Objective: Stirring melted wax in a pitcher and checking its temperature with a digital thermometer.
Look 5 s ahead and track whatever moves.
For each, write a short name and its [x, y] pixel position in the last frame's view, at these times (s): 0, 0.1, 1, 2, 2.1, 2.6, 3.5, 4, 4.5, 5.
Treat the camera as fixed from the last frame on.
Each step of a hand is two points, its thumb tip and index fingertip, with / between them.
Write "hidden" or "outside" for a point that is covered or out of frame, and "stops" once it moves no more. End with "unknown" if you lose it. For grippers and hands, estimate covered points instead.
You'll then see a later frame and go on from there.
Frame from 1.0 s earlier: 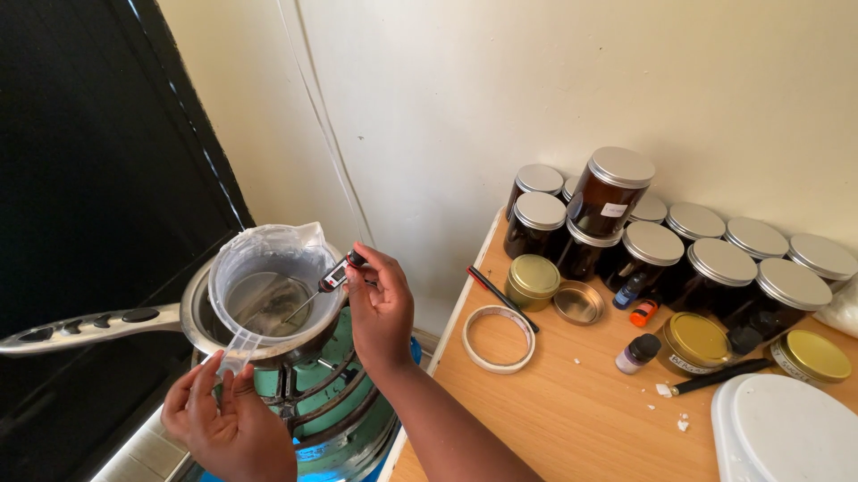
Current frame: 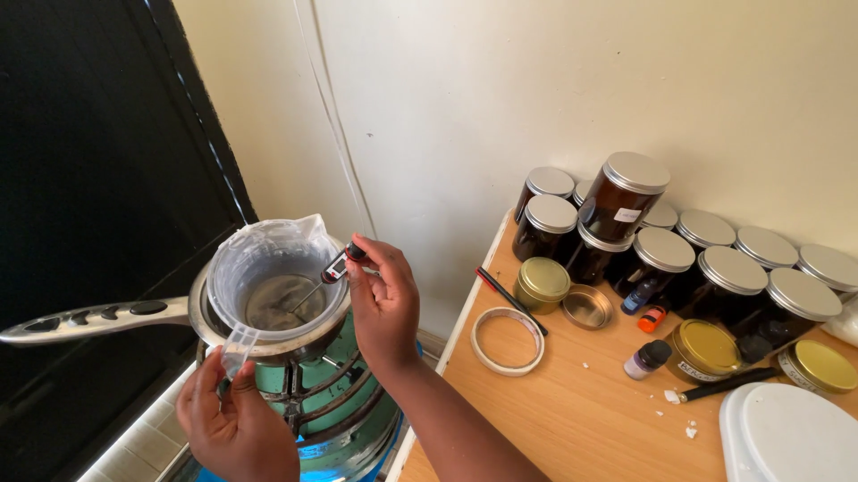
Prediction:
digital probe thermometer: [334, 270] [335, 270] [325, 268] [335, 276] [335, 277] [329, 292] [328, 292] [311, 312] stops
left hand: [244, 366]/[217, 353] [244, 365]/[217, 352] [233, 360]/[210, 346] [236, 357]/[224, 345] [236, 357]/[223, 344] [236, 356]/[221, 341] [221, 356]/[202, 342] [227, 369]/[185, 351] [390, 427]/[373, 410] [365, 367]/[382, 380]
right hand: [353, 267]/[356, 239] [354, 268]/[356, 239] [341, 257]/[342, 227] [352, 257]/[358, 232] [353, 259]/[359, 234] [384, 276]/[389, 258] [377, 259]/[365, 253] [335, 245]/[336, 254] [338, 243]/[343, 248] [339, 241]/[345, 250]

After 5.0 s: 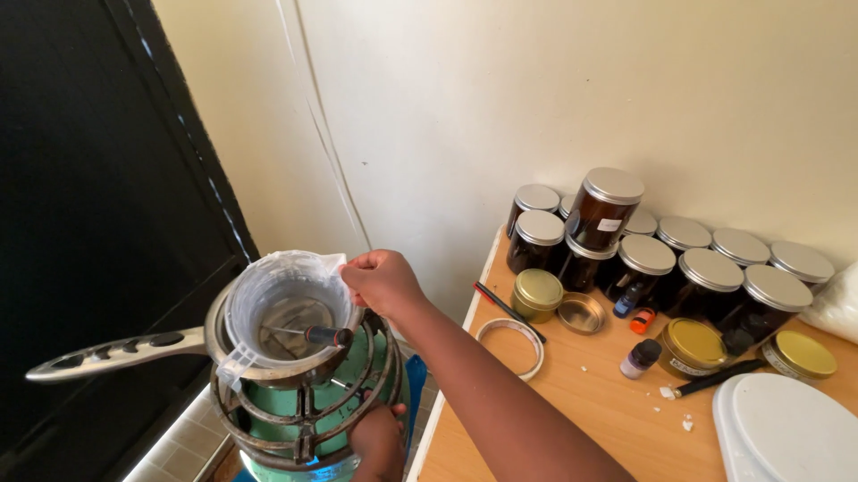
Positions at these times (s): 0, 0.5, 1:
left hand: [369, 389]/[386, 402] [367, 389]/[395, 406] [390, 430]/[363, 422]

